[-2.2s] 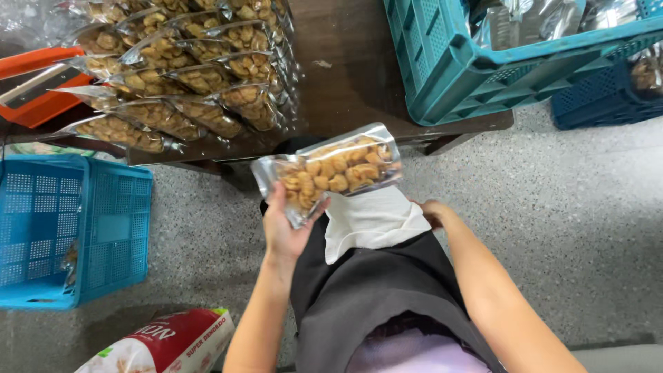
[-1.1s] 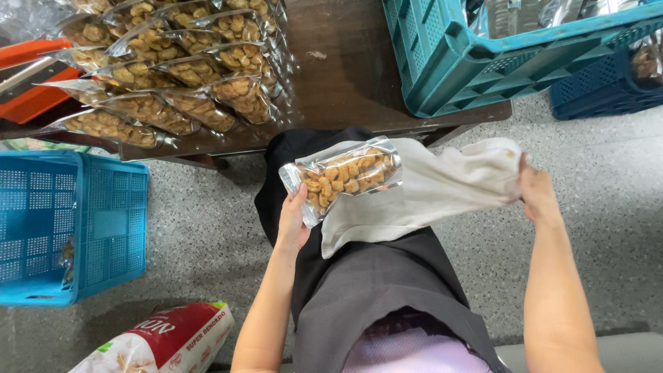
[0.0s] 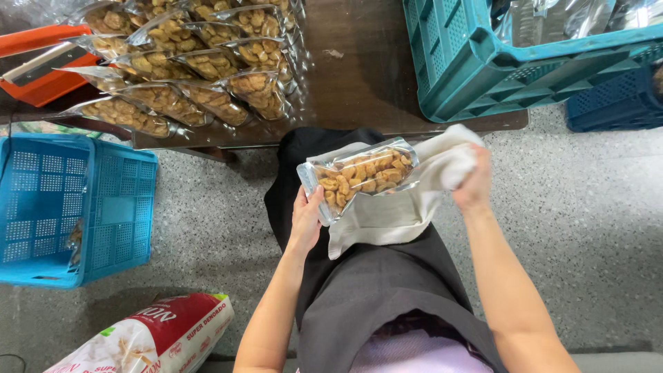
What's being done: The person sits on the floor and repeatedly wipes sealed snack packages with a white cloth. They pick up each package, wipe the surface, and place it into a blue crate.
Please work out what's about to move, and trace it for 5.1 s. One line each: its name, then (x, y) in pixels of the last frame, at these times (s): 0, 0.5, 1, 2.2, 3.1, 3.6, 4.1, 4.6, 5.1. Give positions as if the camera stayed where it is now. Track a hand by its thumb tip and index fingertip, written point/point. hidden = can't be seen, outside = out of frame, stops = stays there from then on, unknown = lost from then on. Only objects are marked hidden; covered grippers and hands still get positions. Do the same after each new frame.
white cloth: (404, 199) (386, 172) (437, 180) (377, 187) (388, 183) (390, 185) (384, 196) (408, 195) (404, 215)
clear and silver snack pouch: (360, 176) (332, 187) (367, 158) (330, 188) (342, 186) (356, 193) (354, 194) (371, 192) (371, 186)
left hand: (319, 186)/(322, 178) (324, 188)/(328, 182) (322, 182)/(321, 178) (326, 196)/(330, 196) (326, 192)/(328, 189) (330, 213)/(334, 211) (330, 210)/(334, 210) (400, 167)/(408, 158) (387, 146)/(390, 137)
right hand: (475, 146)/(459, 139) (343, 187)/(346, 162) (560, 154)/(516, 132) (351, 239)/(342, 213) (371, 215)/(364, 199) (413, 169)/(395, 162) (399, 151)/(392, 152) (441, 154)/(422, 153) (399, 150)/(404, 153)

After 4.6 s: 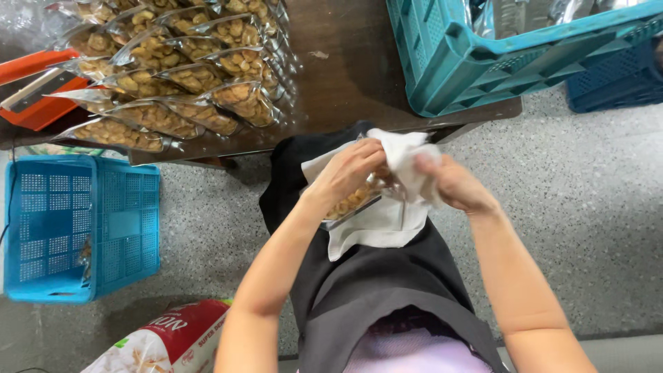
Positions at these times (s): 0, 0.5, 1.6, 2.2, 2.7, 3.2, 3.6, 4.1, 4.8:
white cloth: (394, 197) (392, 217) (396, 207) (399, 202) (386, 219) (388, 219) (393, 219) (398, 214) (382, 207)
clear and silver snack pouch: (355, 197) (359, 189) (345, 203) (350, 201) (348, 204) (348, 205) (348, 206) (347, 203) (324, 218)
left hand: (382, 170)/(389, 160) (372, 148)/(374, 139) (349, 152)/(346, 151) (373, 157)/(354, 148) (370, 160)/(361, 143) (352, 157)/(355, 153) (356, 156)/(357, 155) (357, 153)/(359, 155) (340, 177)/(344, 169)
right hand: (422, 154)/(405, 154) (384, 152)/(389, 155) (426, 193)/(423, 194) (425, 151)/(412, 155) (375, 171)/(381, 158) (363, 162)/(371, 157) (362, 159)/(362, 157) (390, 190)/(394, 190) (390, 228)/(387, 211)

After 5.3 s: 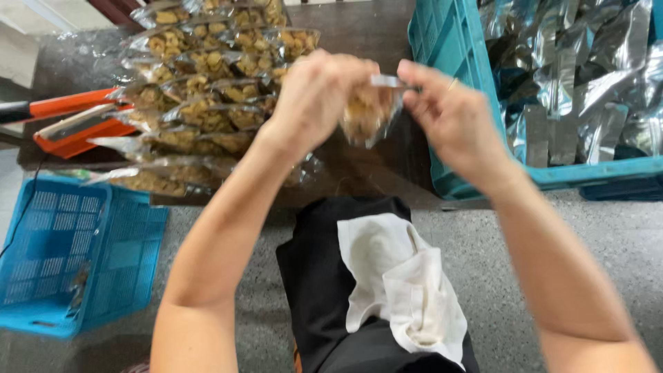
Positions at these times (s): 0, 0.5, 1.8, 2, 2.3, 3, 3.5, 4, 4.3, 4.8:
white cloth: (399, 280) (399, 280) (399, 280) (399, 280) (374, 256) (444, 264) (390, 247) (417, 263) (385, 248) (403, 264)
clear and silver snack pouch: (368, 109) outside (318, 3) hidden hidden hidden hidden hidden hidden hidden
clear and silver snack pouch: hidden hidden (546, 15) (452, 73) (317, 196) (373, 253) (331, 265) (369, 254) (331, 255) (369, 241)
left hand: (357, 84)/(370, 76) outside (559, 55)/outside (419, 63)/(430, 55) (255, 216)/(280, 198) (327, 258)/(342, 248) (330, 266)/(341, 255) (327, 263)/(336, 255) (333, 264)/(341, 253) (329, 254)/(337, 244)
right hand: (410, 101)/(409, 72) outside unknown

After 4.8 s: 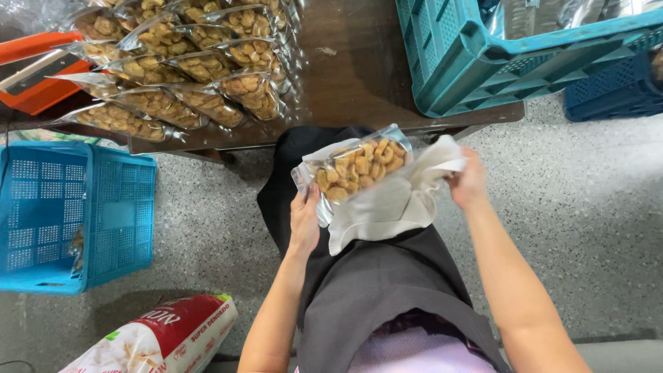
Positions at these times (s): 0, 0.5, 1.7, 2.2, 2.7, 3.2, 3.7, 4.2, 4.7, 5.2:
white cloth: (394, 202) (376, 180) (368, 179) (402, 176) (393, 209) (403, 203) (398, 215) (408, 203) (417, 192) (414, 198)
clear and silver snack pouch: (354, 169) (322, 199) (319, 200) (337, 196) (347, 195) (362, 195) stops
left hand: (314, 185)/(322, 175) (323, 217)/(326, 215) (321, 200)/(320, 204) (323, 206)/(321, 209) (325, 209)/(323, 213) (377, 151)/(381, 130) (364, 149)/(365, 147) (378, 153)/(371, 144) (392, 152)/(368, 145) (387, 155)/(370, 144)
right hand: (462, 145)/(446, 142) (338, 210)/(324, 186) (357, 230)/(341, 205) (378, 209)/(357, 190) (412, 152)/(398, 163) (406, 190)/(402, 187) (376, 149)/(376, 148) (449, 188)/(443, 188) (458, 149)/(444, 150) (436, 154)/(428, 143)

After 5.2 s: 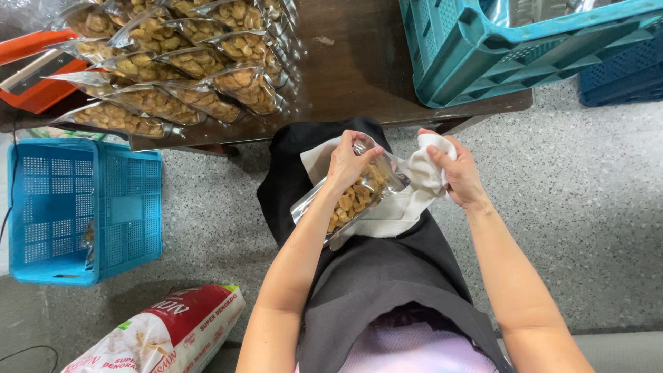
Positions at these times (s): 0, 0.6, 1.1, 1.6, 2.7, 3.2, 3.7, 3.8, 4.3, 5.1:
white cloth: (412, 192) (385, 213) (391, 213) (399, 211) (377, 198) stops
clear and silver snack pouch: (352, 194) (350, 200) (352, 199) (353, 201) (323, 156) outside outside outside outside hidden
left hand: (381, 150)/(364, 139) (376, 156)/(366, 137) (359, 149)/(360, 145) (363, 147)/(364, 146) (320, 139)/(324, 130) unknown
right hand: (430, 148)/(423, 137) (379, 166)/(383, 149) (371, 158)/(375, 151) (370, 157)/(368, 154) (381, 171)/(383, 130) unknown

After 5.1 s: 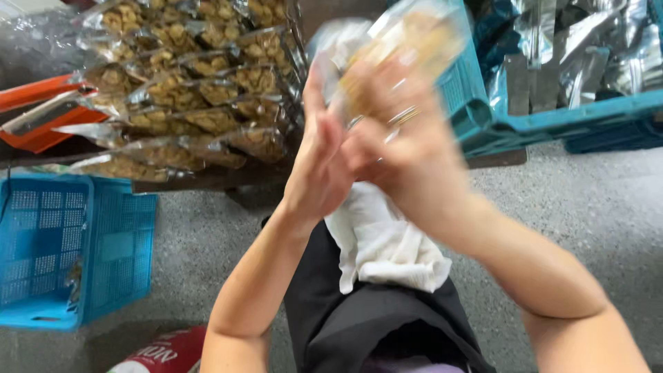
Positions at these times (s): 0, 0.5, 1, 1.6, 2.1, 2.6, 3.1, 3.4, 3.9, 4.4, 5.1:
white cloth: (385, 243) (376, 233) (446, 226) (386, 211) (398, 216) (389, 240) (377, 223) (378, 219) (373, 219) (374, 217) (423, 235)
clear and silver snack pouch: (388, 57) (299, 227) (354, 236) (326, 242) (339, 232) (345, 230) (323, 245) (323, 254) (324, 260) (319, 251) (343, 242)
left hand: (329, 131)/(326, 72) (262, 240)/(280, 219) (314, 246)/(328, 230) (311, 248)/(322, 241) (314, 245)/(323, 239) (307, 242)/(316, 233) (312, 266)/(317, 265) (303, 275)/(307, 279) (323, 261)/(325, 266) (327, 261)/(310, 245) (314, 260)/(313, 267)
right hand: (369, 159)/(372, 133) (378, 283)/(376, 261) (534, 231)/(507, 215) (360, 225)/(362, 215) (379, 264)/(371, 253) (439, 199)/(424, 196) (353, 269)/(348, 243) (364, 210)/(354, 201) (327, 253)/(321, 233) (329, 264)/(319, 239) (456, 256)/(431, 243)

